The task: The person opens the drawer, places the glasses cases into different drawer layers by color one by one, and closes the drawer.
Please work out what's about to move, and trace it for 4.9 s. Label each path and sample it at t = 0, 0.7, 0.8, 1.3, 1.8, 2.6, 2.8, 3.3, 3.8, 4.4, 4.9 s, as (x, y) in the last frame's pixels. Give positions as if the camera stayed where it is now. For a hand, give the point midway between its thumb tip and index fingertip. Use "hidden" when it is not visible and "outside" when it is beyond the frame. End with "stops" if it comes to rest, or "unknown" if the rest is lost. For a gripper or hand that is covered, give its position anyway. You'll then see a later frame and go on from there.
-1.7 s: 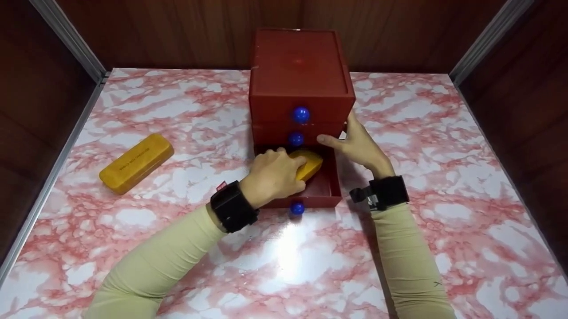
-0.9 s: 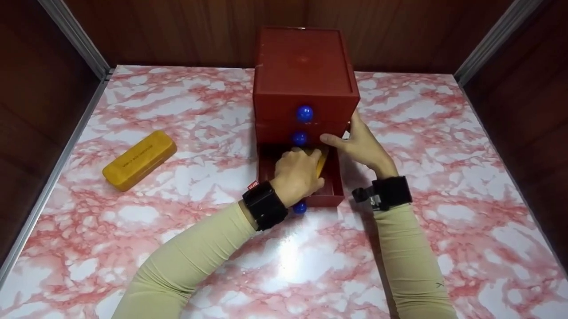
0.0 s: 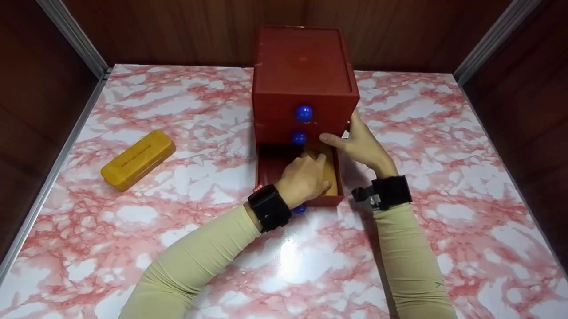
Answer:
left hand: (330, 168) (326, 164) (324, 162) (309, 152) (276, 142) (230, 140) (217, 142) (185, 149) (163, 156) (153, 159) (151, 160)

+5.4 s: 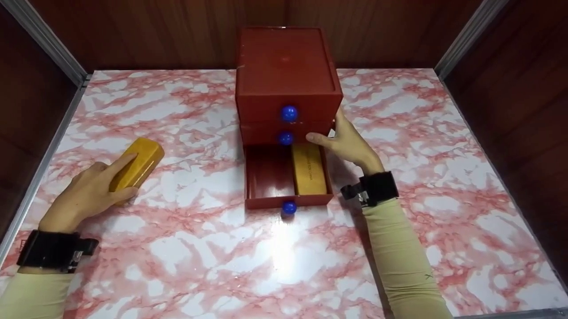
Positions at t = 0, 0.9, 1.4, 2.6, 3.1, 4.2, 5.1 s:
yellow glasses case: (135, 167) (153, 165) (171, 167) (239, 174) (258, 168) (272, 161) (275, 165)
left hand: (143, 168) (159, 168) (176, 171) (245, 178) (266, 172) (272, 170) (287, 162)

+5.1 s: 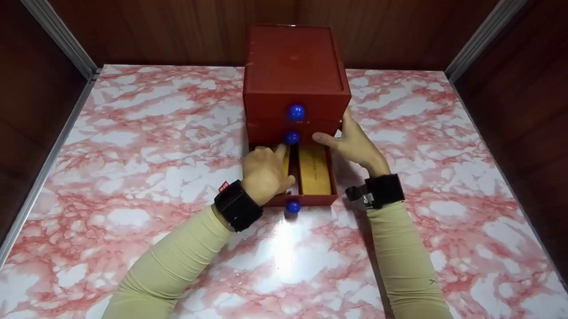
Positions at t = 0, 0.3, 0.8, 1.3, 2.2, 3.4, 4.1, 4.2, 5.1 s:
red drawer with blue knob: (294, 191) (294, 191) (294, 191) (294, 191) (294, 191) (294, 190) (294, 184) (294, 181) (291, 162)
left hand: (292, 161) (293, 165) (293, 167) (289, 167) (290, 213) (303, 214) (303, 197) (303, 194) (301, 168)

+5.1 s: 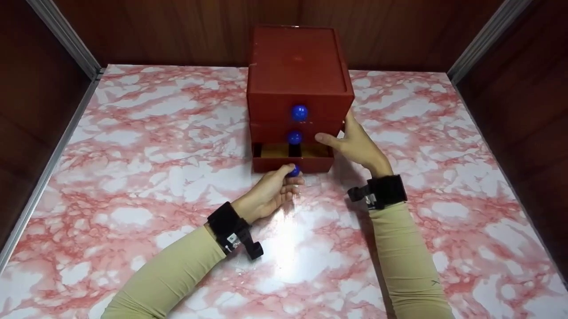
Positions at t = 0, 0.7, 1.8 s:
red drawer with blue knob: (294, 162) (292, 154) (292, 151)
left hand: (303, 168) (302, 159) (301, 153)

